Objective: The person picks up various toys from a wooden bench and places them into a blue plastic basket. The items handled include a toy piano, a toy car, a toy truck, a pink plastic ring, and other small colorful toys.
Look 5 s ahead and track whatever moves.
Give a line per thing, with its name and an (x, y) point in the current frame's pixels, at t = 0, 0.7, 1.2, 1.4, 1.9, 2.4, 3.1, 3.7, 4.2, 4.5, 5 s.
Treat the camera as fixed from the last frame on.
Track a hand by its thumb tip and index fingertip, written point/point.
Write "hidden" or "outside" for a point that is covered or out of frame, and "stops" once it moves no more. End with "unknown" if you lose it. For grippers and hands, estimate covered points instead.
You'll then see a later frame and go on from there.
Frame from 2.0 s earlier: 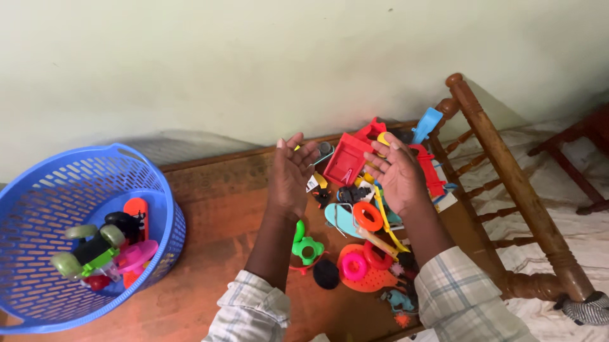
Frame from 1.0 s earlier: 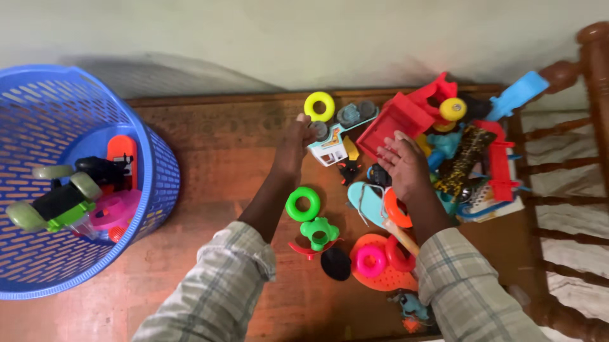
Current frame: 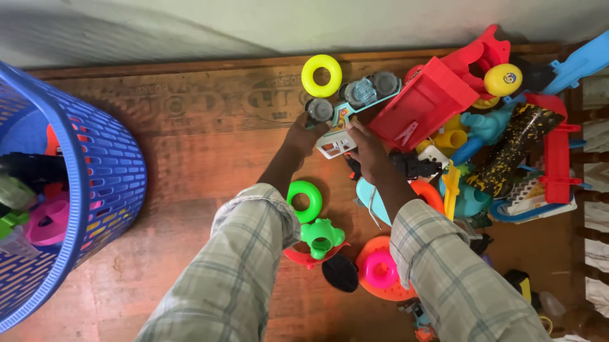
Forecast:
teal and white toy truck: (346, 112) (336, 147) (363, 123) (410, 89) hidden hidden hidden hidden hidden hidden outside
left hand: (329, 126)/(318, 116) (327, 161)/(305, 145) (341, 186)/(308, 157) (386, 217)/(327, 164) unknown
right hand: (352, 126)/(345, 123) (354, 164)/(339, 159) (390, 185)/(381, 146) (468, 205)/(441, 137) unknown

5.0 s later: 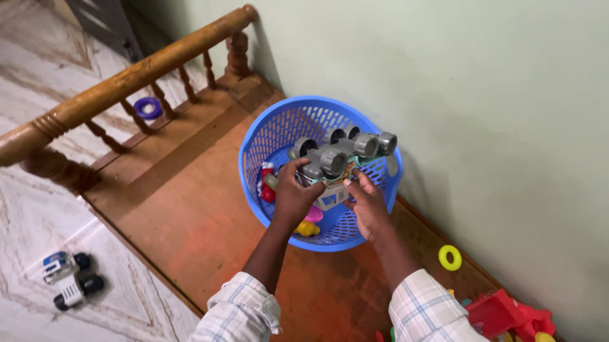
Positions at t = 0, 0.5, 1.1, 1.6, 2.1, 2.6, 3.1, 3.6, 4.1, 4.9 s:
teal and white toy truck: (341, 160) (312, 156) (307, 151) (305, 148) (300, 146) (288, 145) (301, 148) (304, 148) (307, 153) (310, 156)
black and green toy car: (302, 178) (302, 178) (302, 178) (302, 178) (302, 178) (302, 178) (309, 173) (308, 184) (305, 192) (305, 192)
left hand: (323, 184)/(305, 161) (304, 163)/(287, 151) (304, 167)/(290, 152) (303, 168)/(289, 152) (303, 190)/(293, 163) (296, 173)/(279, 158) (293, 162)/(289, 160) (291, 155)/(286, 151) (294, 156)/(288, 150) (303, 180)/(300, 163)
right hand: (348, 182)/(346, 169) (319, 172)/(326, 163) (308, 171)/(317, 161) (308, 168)/(319, 156) (308, 161)/(315, 149) (312, 194)/(317, 173) (309, 203)/(303, 187) (309, 222)/(308, 206) (306, 225)/(312, 220) (314, 230)/(311, 217)

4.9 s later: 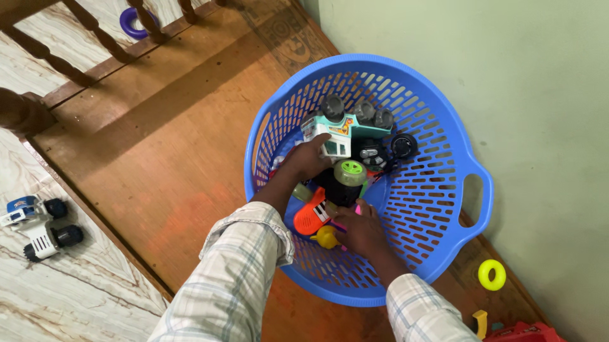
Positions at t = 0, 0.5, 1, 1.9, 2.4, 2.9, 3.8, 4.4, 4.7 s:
teal and white toy truck: (344, 128) (336, 128) (322, 111) stops
left hand: (330, 164)/(327, 135) (326, 156)/(326, 139) (308, 240)/(303, 212) outside/(471, 332) outside outside outside outside outside
right hand: (337, 237)/(334, 217) (333, 237)/(331, 221) (363, 260)/(372, 247) outside outside outside outside outside outside

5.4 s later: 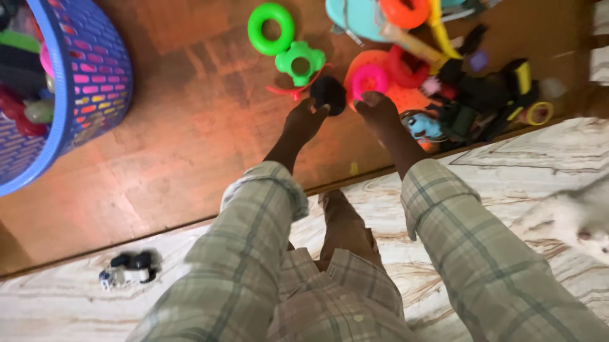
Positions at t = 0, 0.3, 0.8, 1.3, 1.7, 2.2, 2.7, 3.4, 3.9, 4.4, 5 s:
black round silicone brush: (327, 95) (333, 98) (333, 106) (438, 30) hidden hidden hidden hidden hidden hidden outside
left hand: (327, 110)/(313, 102) (330, 117)/(314, 109) (313, 113)/(294, 103) (349, 53)/(368, 33) unknown
right hand: (356, 102)/(361, 96) (343, 105)/(349, 101) (352, 117)/(348, 114) (495, 54)/(470, 31) unknown

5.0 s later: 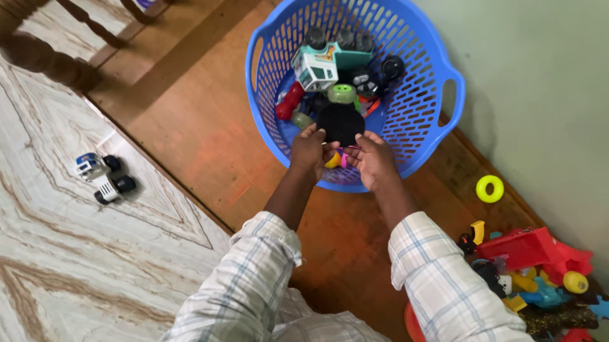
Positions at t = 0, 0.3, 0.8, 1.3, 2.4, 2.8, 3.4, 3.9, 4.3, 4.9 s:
black round silicone brush: (340, 124) (331, 131) (325, 136) (321, 140) hidden hidden (294, 137) stops
left hand: (322, 131)/(326, 124) (314, 133)/(314, 131) (313, 131)/(315, 133) (311, 131)/(305, 132) (285, 119)/(304, 116) (274, 113)/(305, 104) (404, 194)/(484, 172) (589, 309)/outside outside outside
right hand: (358, 136)/(358, 132) (343, 142)/(346, 139) (335, 144)/(333, 141) (340, 146)/(340, 144) (367, 125)/(359, 121) (422, 132)/(406, 122) (586, 271)/(548, 233) outside outside outside

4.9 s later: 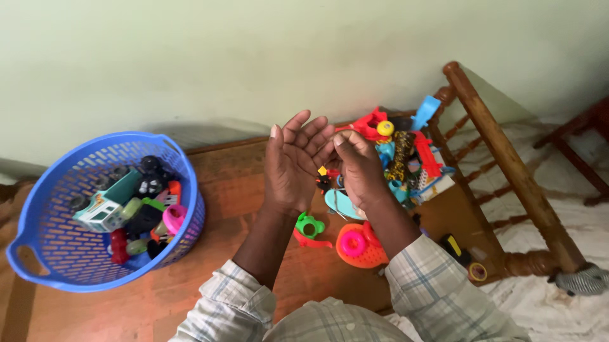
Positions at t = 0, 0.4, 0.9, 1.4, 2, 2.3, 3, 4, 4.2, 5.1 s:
red curved plastic piece: (311, 241) (311, 241) (311, 241) (311, 241) (311, 241) (310, 239) (310, 210) (285, 105) (270, 108) (111, 157)
left hand: (271, 128)/(307, 113) (322, 129)/(349, 122) (314, 171)/(322, 173) (292, 206)/(297, 212) (301, 232)/(291, 228) (305, 234)/(291, 228) (300, 218)/(299, 215) (268, 117)/(268, 112) (255, 121)/(257, 112) (122, 171)/(110, 152)
right hand: (340, 137)/(334, 144) (375, 143)/(369, 147) (371, 182)/(367, 183) (348, 224)/(347, 225) (326, 240)/(332, 237) (318, 241)/(323, 238) (318, 217)/(320, 217) (316, 107)/(317, 111) (305, 107)/(306, 109) (165, 131)/(163, 134)

